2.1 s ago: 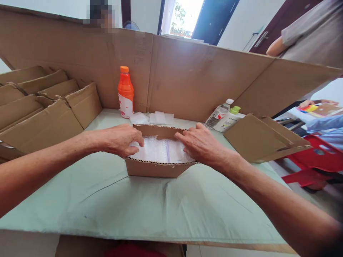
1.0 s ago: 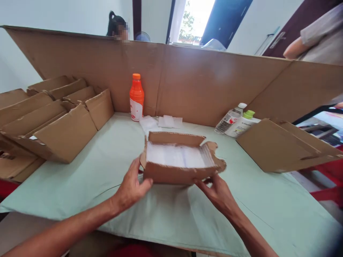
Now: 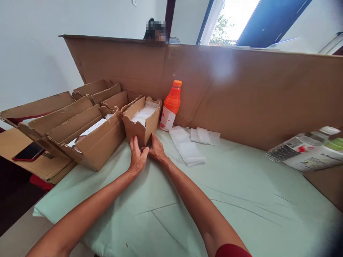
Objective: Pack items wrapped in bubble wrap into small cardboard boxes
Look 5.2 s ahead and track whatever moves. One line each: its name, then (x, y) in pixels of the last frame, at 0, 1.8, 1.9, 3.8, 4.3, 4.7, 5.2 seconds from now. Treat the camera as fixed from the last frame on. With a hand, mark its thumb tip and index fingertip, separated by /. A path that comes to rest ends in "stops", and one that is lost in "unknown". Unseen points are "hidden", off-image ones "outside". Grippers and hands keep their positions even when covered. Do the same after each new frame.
small cardboard box with white product carton: (330, 182) outside outside hidden hidden hidden (193, 177)
folded bubble wrap sheet: (192, 154) (192, 154) (192, 154) (214, 161) (243, 180) stops
long bubble wrap sheet: (181, 140) (181, 140) (181, 140) (181, 140) (187, 149) (225, 192) (265, 216)
left hand: (146, 147)/(137, 135) outside outside unknown
right hand: (143, 146)/(150, 133) outside outside (227, 165)/(220, 162) (203, 166)/(195, 162) (245, 224)/(233, 214) (203, 200)/(200, 176)

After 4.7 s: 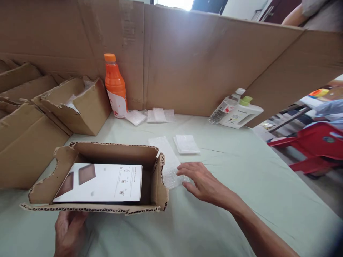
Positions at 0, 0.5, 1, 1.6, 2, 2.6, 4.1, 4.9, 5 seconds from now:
small cardboard box with white product carton: hidden (116, 159) (151, 140) stops
folded bubble wrap sheet: (186, 144) (186, 144) (186, 144) (186, 144) (186, 144) (198, 146) (204, 188) (193, 222) (189, 205)
long bubble wrap sheet: (166, 160) (188, 170) stops
right hand: (184, 179)/(177, 175) (148, 173)/(148, 152) (170, 160)/(170, 154) (184, 180)/(174, 166) (185, 190)/(179, 184) (201, 158)/(193, 147) (224, 216)/(213, 212) (210, 188)/(208, 188) (205, 174)/(203, 175)

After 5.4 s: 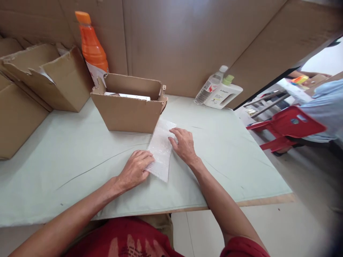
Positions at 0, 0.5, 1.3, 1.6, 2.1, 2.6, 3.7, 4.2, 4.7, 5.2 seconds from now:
small cardboard box with white product carton: (130, 104) (130, 104) (130, 104) (130, 104) (130, 104) (130, 104) (131, 101) (105, 128) (93, 130) (91, 131)
folded bubble wrap sheet: (161, 153) (164, 147) (160, 155) (161, 156) (156, 167) (156, 159) (183, 116) (158, 115) (158, 133) (158, 136)
long bubble wrap sheet: (162, 143) (165, 138) (160, 149) (160, 151) (155, 166) (155, 159) (182, 115) (157, 114) (157, 133) (158, 136)
left hand: (143, 167)/(155, 163) (156, 147)/(160, 130) (145, 166)/(156, 153) (148, 158)/(154, 147) (144, 173)/(153, 160) (141, 165)/(137, 149) (107, 102)/(109, 77) (77, 155)/(84, 137) (75, 152)/(82, 134) (78, 153)/(84, 133)
right hand: (168, 139)/(166, 133) (181, 149)/(176, 145) (166, 166)/(161, 166) (170, 171)/(165, 165) (164, 176)/(158, 169) (161, 168)/(157, 163) (183, 118)/(181, 115) (154, 107)/(155, 109) (154, 123)/(157, 129) (147, 126)/(148, 133)

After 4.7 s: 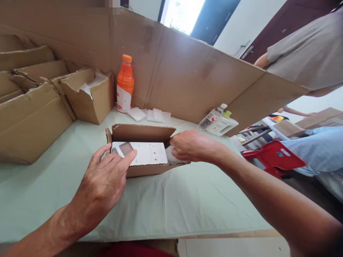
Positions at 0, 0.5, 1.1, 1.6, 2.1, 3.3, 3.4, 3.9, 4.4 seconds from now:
small cardboard box with white product carton: (145, 151) (146, 152) (145, 152) (167, 150) (57, 128) (49, 118) stops
folded bubble wrap sheet: (171, 153) (169, 156) (91, 104) (91, 104) (91, 104) (91, 104) (91, 104) (121, 98) (149, 93)
long bubble wrap sheet: (171, 153) (169, 156) (91, 104) (91, 104) (91, 104) (91, 104) (91, 104) (124, 99) (152, 95)
left hand: (121, 167)/(137, 154) (123, 168)/(139, 153) (111, 179)/(98, 157) (137, 192)/(129, 166) (70, 172)/(39, 157) (108, 146)/(112, 137) (105, 143)/(107, 133) (105, 142)/(103, 131) (104, 141)/(102, 131)
right hand: (181, 148)/(181, 153) (173, 149)/(172, 155) (175, 172)/(176, 159) (182, 163)/(183, 158) unknown

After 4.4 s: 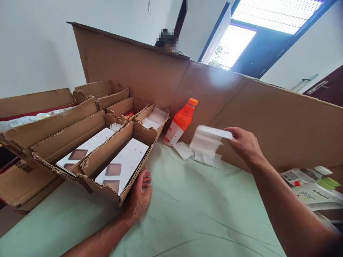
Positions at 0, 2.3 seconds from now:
folded bubble wrap sheet: (209, 140) (221, 160)
left hand: (151, 186)/(148, 170) (116, 126)/(118, 127)
right hand: (223, 130)/(219, 131) (129, 119)/(129, 118)

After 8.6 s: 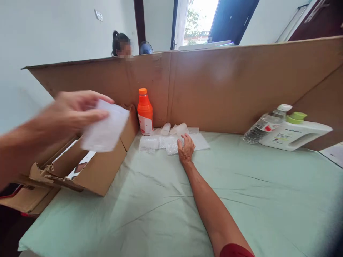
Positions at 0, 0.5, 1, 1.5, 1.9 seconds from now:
small bubble wrap piece: hidden (158, 129) (167, 130) stops
bubble wrap strip: (154, 143) (154, 143) (166, 145) (169, 146) (170, 147)
right hand: (178, 140)/(180, 136) (181, 143)/(181, 137) (186, 139)/(186, 133) (175, 145)/(173, 142) (177, 145)/(175, 141)

